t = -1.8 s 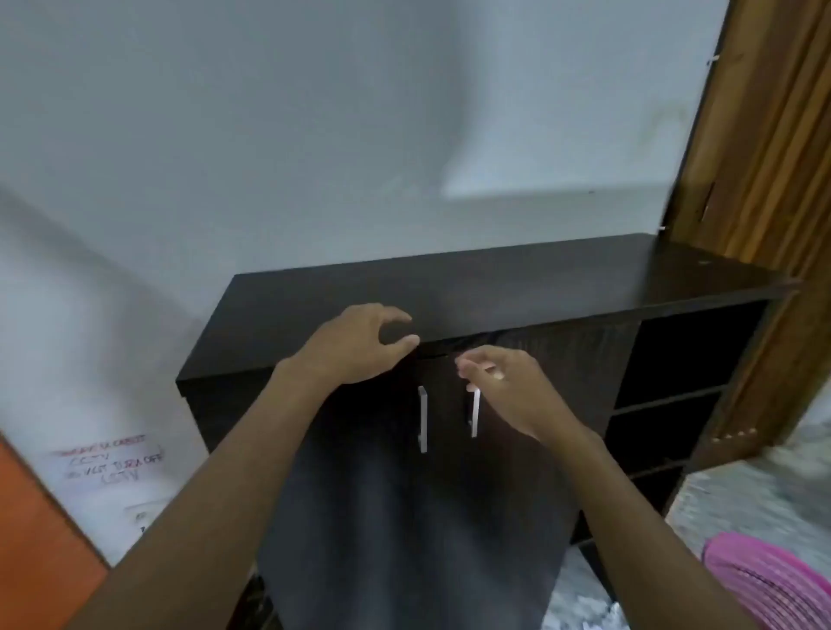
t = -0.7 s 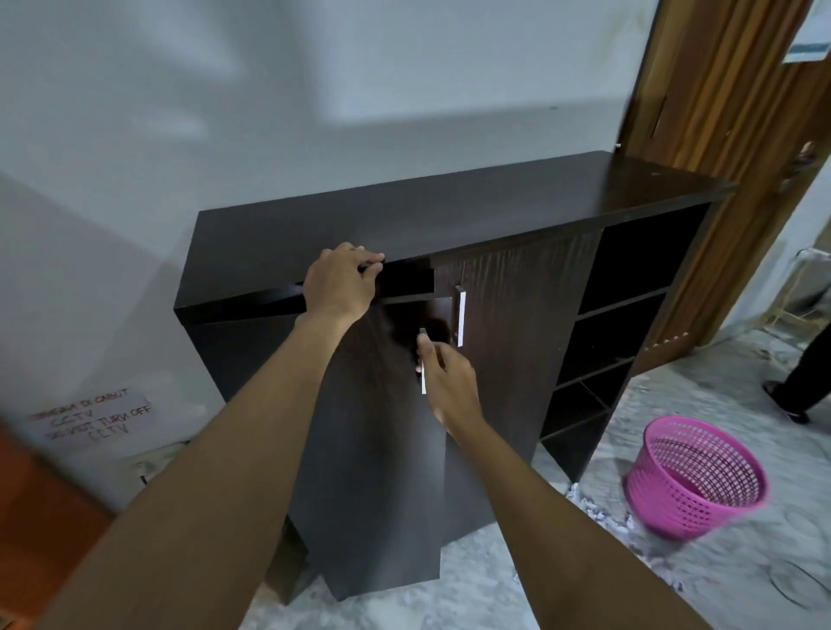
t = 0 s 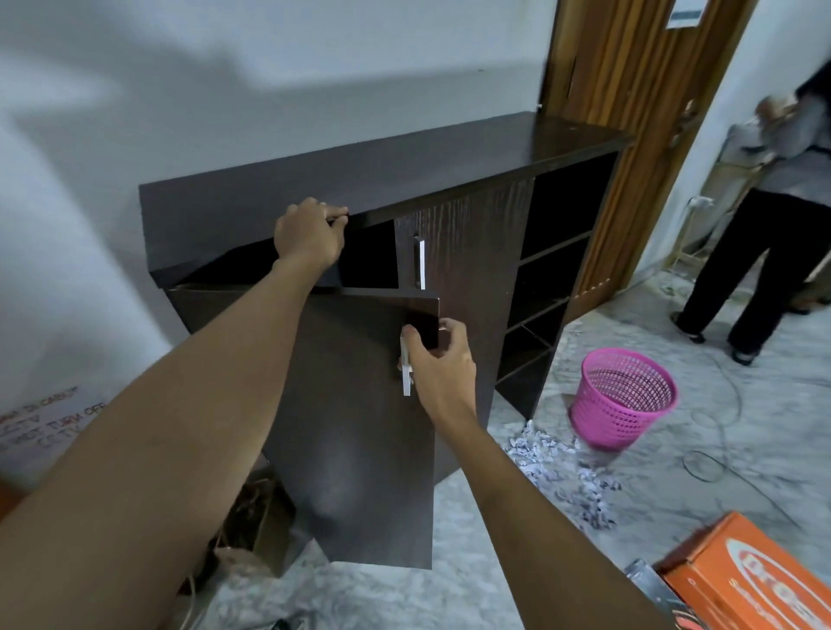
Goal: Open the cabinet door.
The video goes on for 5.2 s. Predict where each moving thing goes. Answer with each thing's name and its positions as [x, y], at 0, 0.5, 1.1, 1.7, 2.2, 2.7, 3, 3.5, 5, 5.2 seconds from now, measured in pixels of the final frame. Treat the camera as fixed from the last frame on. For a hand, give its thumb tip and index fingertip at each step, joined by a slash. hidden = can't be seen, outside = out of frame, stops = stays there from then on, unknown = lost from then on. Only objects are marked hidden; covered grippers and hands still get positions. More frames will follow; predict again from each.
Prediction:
dark wooden cabinet door (left-hinged): [351, 422] [278, 519] [205, 568] [191, 348] stops
dark wooden cabinet door (right-hinged): [470, 312] [470, 312] [470, 312] [470, 312] [456, 331] [462, 331] [472, 349] [527, 351] [560, 356] [558, 343]
left hand: [341, 215]/[341, 210] [293, 256]/[267, 233] [264, 288]/[235, 245] [334, 253]/[333, 213] [397, 210]/[384, 188] [396, 208]/[384, 187] [398, 209]/[384, 188] [442, 195]/[432, 188] [512, 243]/[510, 242] [568, 324]/[570, 330]
right hand: [409, 327]/[430, 323] [344, 390]/[321, 410] [171, 427]/[191, 383] [428, 302]/[424, 297] [415, 249]/[416, 243] [425, 244]/[426, 257] [459, 265]/[463, 280] [574, 215]/[560, 257] [633, 306]/[647, 271] [678, 407]/[694, 380]

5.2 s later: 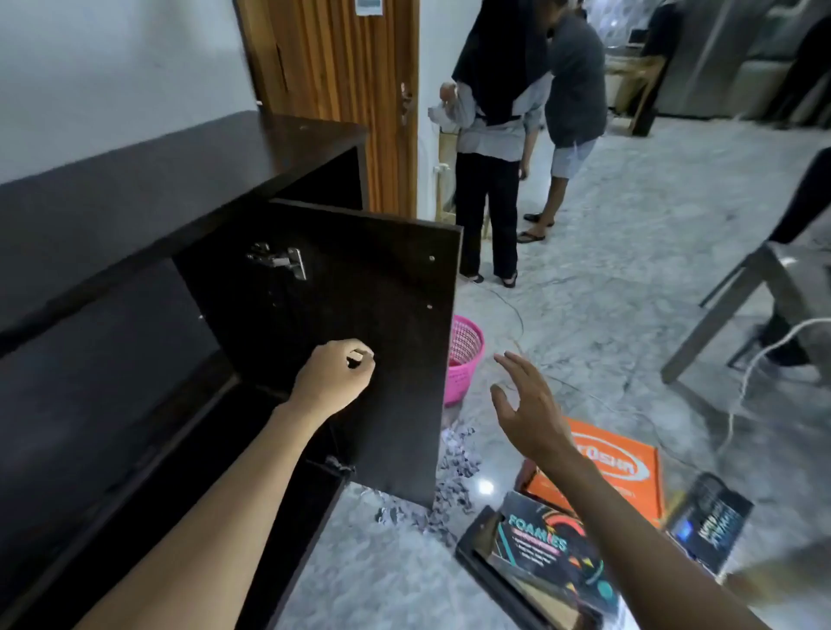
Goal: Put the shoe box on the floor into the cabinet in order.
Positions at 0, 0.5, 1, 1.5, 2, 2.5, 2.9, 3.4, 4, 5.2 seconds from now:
black Foamies shoe box: [556, 552] [556, 552] [563, 565] [547, 578] [435, 582] [343, 602] [301, 621] [270, 628] [243, 615] [233, 625]
left hand: [372, 356]/[377, 358] [549, 517]/[545, 512] [524, 542]/[502, 524] [508, 564]/[491, 549] [384, 578]/[379, 580] [291, 627]/outside outside outside outside [248, 614]/[233, 600]
right hand: [493, 391]/[495, 358] [634, 550]/[629, 535] [607, 573]/[630, 573] [589, 580]/[603, 568] [469, 556]/[485, 532] [376, 584]/[374, 529] [332, 597]/[323, 549] [296, 603]/[293, 562] [268, 587]/[271, 553] [286, 566]/[281, 552]

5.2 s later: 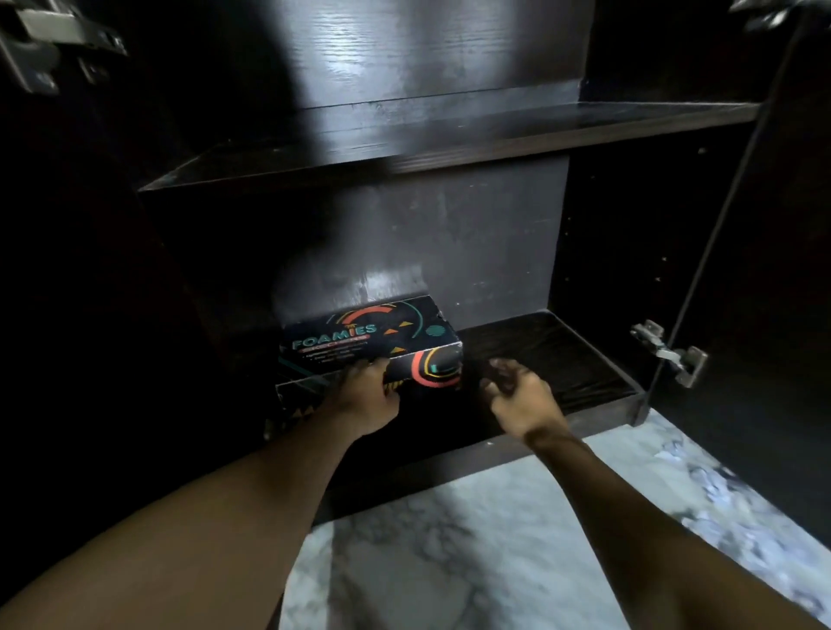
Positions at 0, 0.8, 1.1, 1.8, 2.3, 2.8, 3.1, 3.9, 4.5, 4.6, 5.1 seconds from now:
black Foamies shoe box: [367, 351] hidden hidden hidden [375, 379] stops
tan cardboard shoe box with diamond logo: hidden hidden hidden hidden outside [489, 365] [428, 336] [378, 304] [368, 299] [369, 299] [339, 317]
left hand: [395, 392]/[392, 366] outside outside outside [638, 428]/[607, 445] [382, 351]/[370, 375] [352, 349]/[333, 345] [371, 353]/[341, 309] [361, 337]/[340, 304] [377, 320]/[360, 290] [613, 329]/[600, 276]
right hand: [483, 388]/[488, 368] outside unknown

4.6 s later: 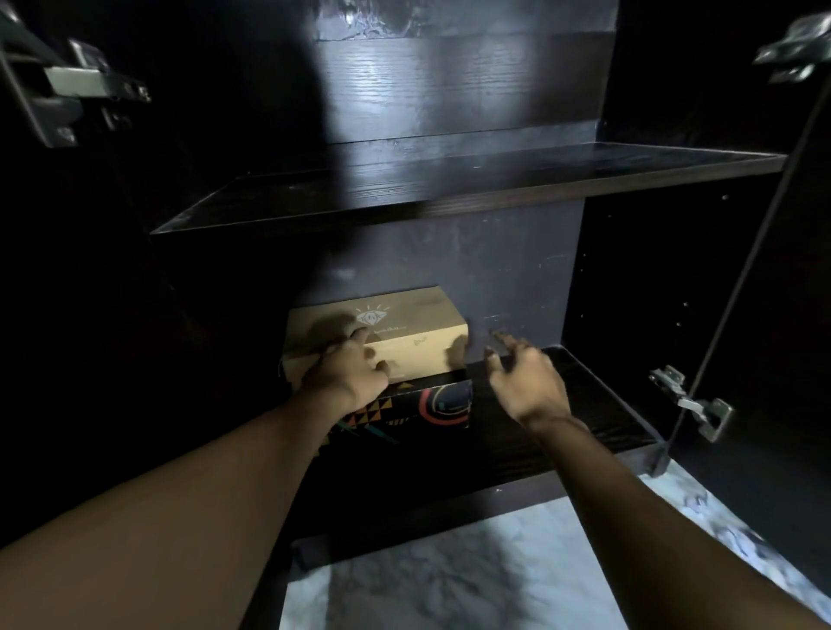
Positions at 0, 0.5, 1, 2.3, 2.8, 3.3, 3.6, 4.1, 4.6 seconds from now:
tan cardboard shoe box with diamond logo: [377, 338] [345, 356] stops
dark Onitsuka Tiger shoe box: hidden hidden hidden hidden hidden [489, 404] [418, 341] [383, 286] [369, 276]
left hand: [384, 359]/[368, 326] [631, 394]/[618, 333] unknown
right hand: [489, 348]/[494, 329] [742, 413]/[733, 370] unknown

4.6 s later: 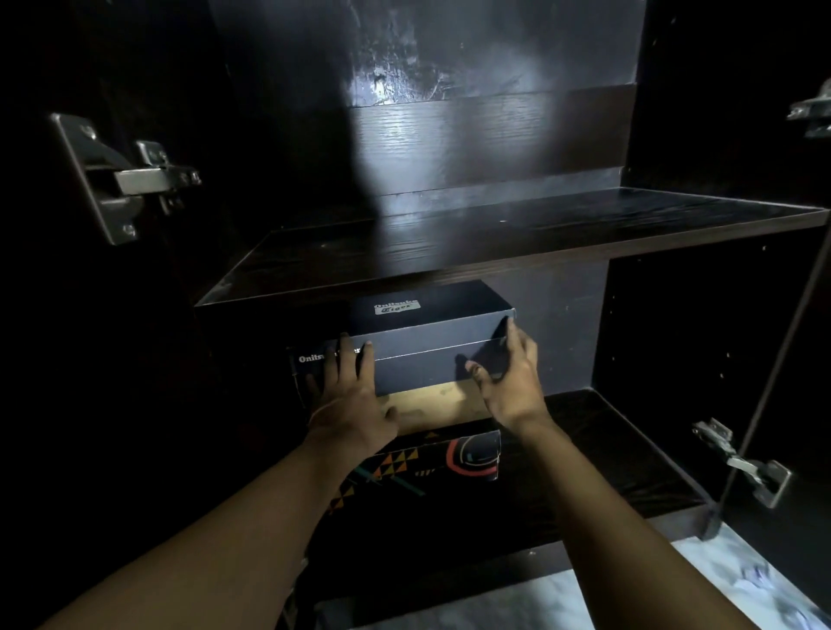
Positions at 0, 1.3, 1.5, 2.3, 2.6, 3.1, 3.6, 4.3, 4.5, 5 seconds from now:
white Skechers Arch Fit shoe box: hidden hidden hidden hidden hidden hidden outside [660, 519] [645, 506] [621, 446]

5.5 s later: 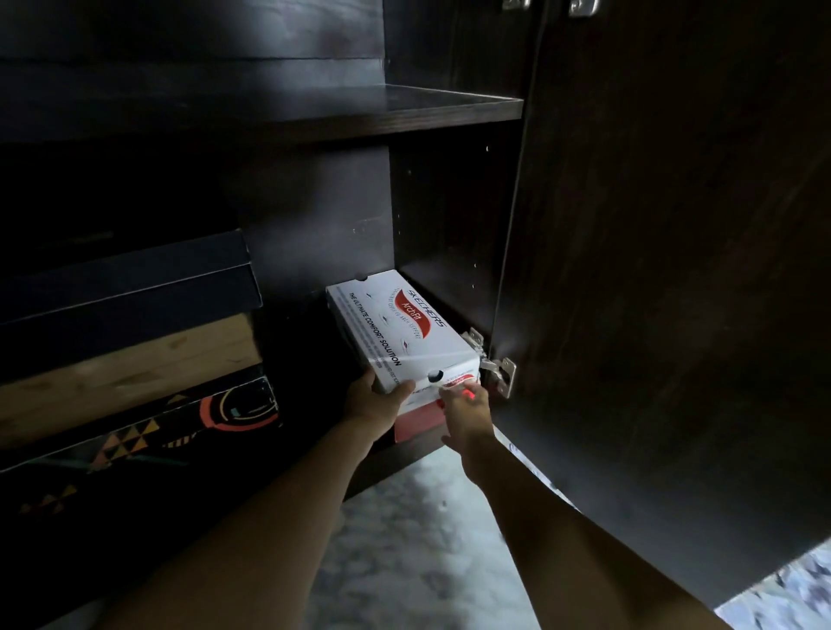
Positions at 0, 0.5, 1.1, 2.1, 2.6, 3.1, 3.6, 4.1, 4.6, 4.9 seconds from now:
white Skechers Arch Fit shoe box: [405, 340] [390, 391] stops
red GoWalk 4 shoe box: hidden hidden hidden hidden hidden hidden [379, 429] [423, 312] [407, 279] [406, 282]
left hand: [414, 383]/[389, 367] [502, 407]/[495, 397] unknown
right hand: [441, 393]/[454, 386] [566, 444]/[549, 418] unknown

